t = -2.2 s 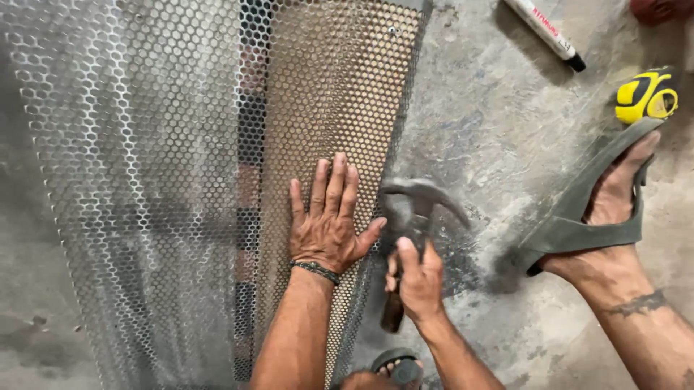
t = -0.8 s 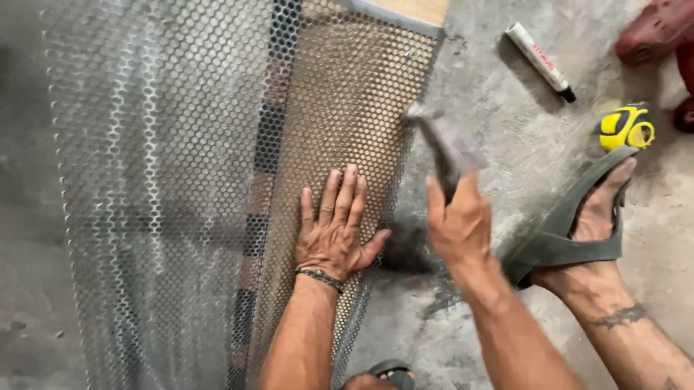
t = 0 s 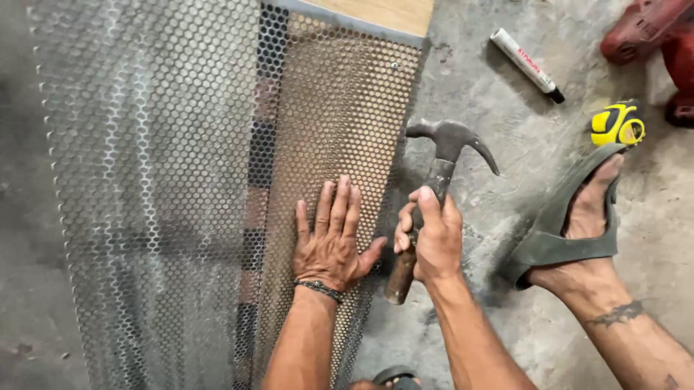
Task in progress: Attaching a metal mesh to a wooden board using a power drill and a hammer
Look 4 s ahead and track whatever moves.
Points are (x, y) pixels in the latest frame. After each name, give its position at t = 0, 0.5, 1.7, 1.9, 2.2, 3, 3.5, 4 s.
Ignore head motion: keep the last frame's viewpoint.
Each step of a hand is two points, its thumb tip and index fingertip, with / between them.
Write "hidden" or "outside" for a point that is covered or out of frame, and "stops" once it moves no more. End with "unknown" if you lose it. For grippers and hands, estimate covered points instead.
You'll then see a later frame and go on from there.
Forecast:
claw hammer: (436, 184) (447, 175) (487, 100) (476, 89) (476, 93) (453, 117) (448, 159) (427, 214)
right hand: (429, 191)/(415, 197) (442, 180)/(422, 186) (463, 129)/(471, 135) (450, 115)/(467, 115) (453, 116)/(466, 113) (439, 146)/(457, 150) (437, 188)/(454, 178) (408, 237)/(433, 227)

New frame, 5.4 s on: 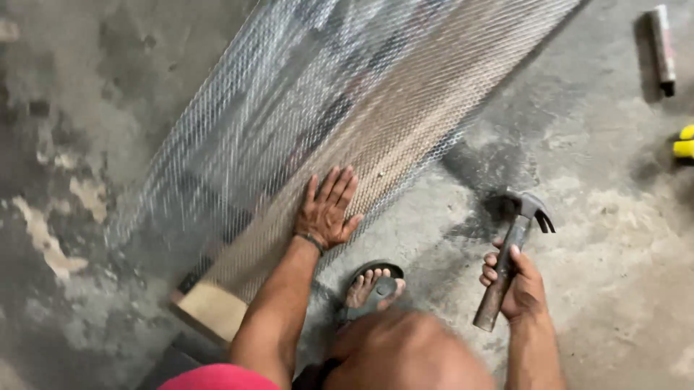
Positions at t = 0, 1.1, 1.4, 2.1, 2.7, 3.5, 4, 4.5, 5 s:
claw hammer: (514, 244) (420, 243) (410, 241) (408, 241) (403, 239) (409, 236) (408, 226) (394, 263) (407, 228)
left hand: (362, 216)/(356, 177) (369, 223)/(358, 178) (372, 221)/(361, 177) (374, 223)/(361, 177) (373, 221)/(361, 177) (370, 220)/(358, 176) (368, 220)/(360, 177) (399, 165)/(412, 136) (395, 155)/(417, 135)
right hand: (515, 247)/(498, 241) (405, 264)/(413, 260) (395, 259)/(409, 248) (391, 250)/(404, 233) (386, 251)/(387, 255) (390, 249)/(394, 248) (398, 237)/(401, 227) (383, 278)/(385, 271) (390, 244)/(395, 240)

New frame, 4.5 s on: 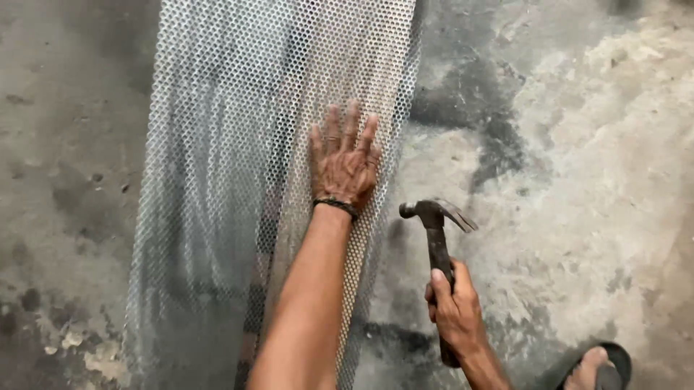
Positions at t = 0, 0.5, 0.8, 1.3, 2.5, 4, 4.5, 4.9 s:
claw hammer: (438, 251) (426, 206) (422, 210) (439, 199) (442, 153) (436, 118) (444, 110) (435, 100)
left hand: (376, 147)/(372, 114) (368, 143)/(377, 110) (371, 145)/(380, 113) (375, 147)/(380, 116) (377, 149)/(380, 114) (371, 144)/(379, 112) (383, 56)/(378, 18) (383, 55)/(379, 18)
right hand: (435, 273)/(434, 266) (417, 231)/(423, 226) (410, 233)/(415, 221) (423, 220)/(422, 216) (435, 174)/(430, 182) (434, 131)/(423, 152) (437, 131)/(431, 137) (427, 120)/(418, 129)

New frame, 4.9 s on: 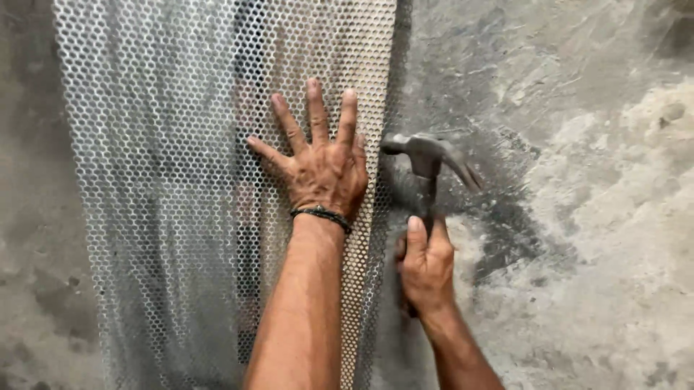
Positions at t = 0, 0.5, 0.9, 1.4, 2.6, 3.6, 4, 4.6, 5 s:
claw hammer: (425, 193) (423, 174) (442, 159) (439, 188) (441, 279) (428, 256) (425, 213) (401, 179) (413, 247)
left hand: (359, 136)/(349, 93) (359, 137)/(350, 93) (358, 136)/(350, 92) (359, 135)/(351, 93) (359, 131)/(353, 97) (334, 176)/(326, 152) (336, 180)/(336, 148) (344, 245)/(321, 212) (360, 312)/(329, 279)
right hand: (414, 223)/(407, 226) (414, 205)/(405, 207) (436, 184)/(421, 193) (429, 220)/(413, 220) (436, 308)/(421, 302) (429, 298)/(436, 259) (429, 247)/(443, 239) (408, 216)/(430, 204) (408, 287)/(430, 280)

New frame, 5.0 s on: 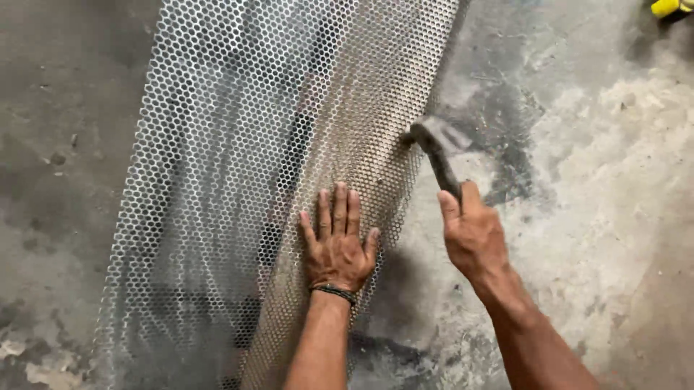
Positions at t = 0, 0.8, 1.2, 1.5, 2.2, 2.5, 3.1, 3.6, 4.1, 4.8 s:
claw hammer: (440, 163) (461, 99) (439, 219) (420, 318) outside (375, 384) (381, 377) (375, 375) (381, 370) outside
left hand: (376, 228)/(354, 192) (376, 224)/(355, 189) (372, 218)/(353, 185) (369, 237)/(351, 201) outside/(296, 363) outside/(295, 364) (333, 389)/(295, 359) outside/(295, 362) stops
right hand: (434, 194)/(447, 197) (454, 132)/(464, 135) (444, 245)/(439, 260) (429, 352)/(437, 351) outside outside outside/(396, 386) outside/(393, 371) outside/(399, 370) outside

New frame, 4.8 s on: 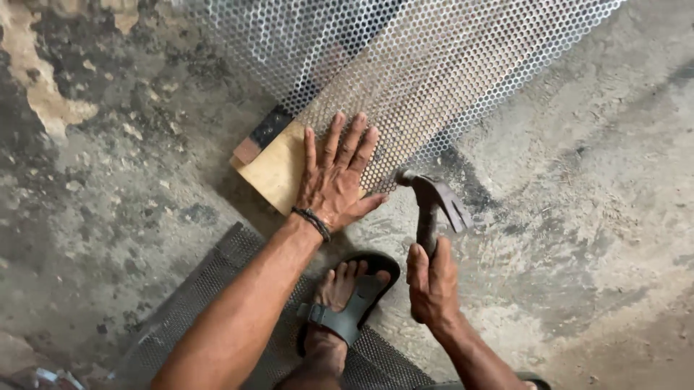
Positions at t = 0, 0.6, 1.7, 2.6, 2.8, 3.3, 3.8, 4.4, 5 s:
claw hammer: (429, 219) (444, 210) (407, 206) (500, 220) (539, 213) outside (591, 289) (590, 280) (588, 259)
perforated metal mesh sheet: (385, 65) (385, 65) (385, 65) outside outside (580, 15) (609, 60) stops
wooden board: (401, 87) (401, 87) (401, 87) (427, 42) (435, 34) (545, 99) (595, 127) stops
left hand: (387, 197)/(372, 130) (414, 174)/(390, 110) (362, 152)/(388, 113) (277, 122)/(257, 132) (302, 147)/(280, 140) (449, 200)/(434, 181) (593, 207)/(621, 168) (591, 200)/(618, 165) (588, 201)/(621, 166)
right hand: (415, 248)/(421, 255) (423, 239)/(425, 241) (412, 236)/(421, 227) (483, 247)/(475, 250) (516, 231)/(510, 231) outside/(693, 323) (580, 307)/(575, 303) (586, 301)/(577, 281) (581, 279)/(572, 274)

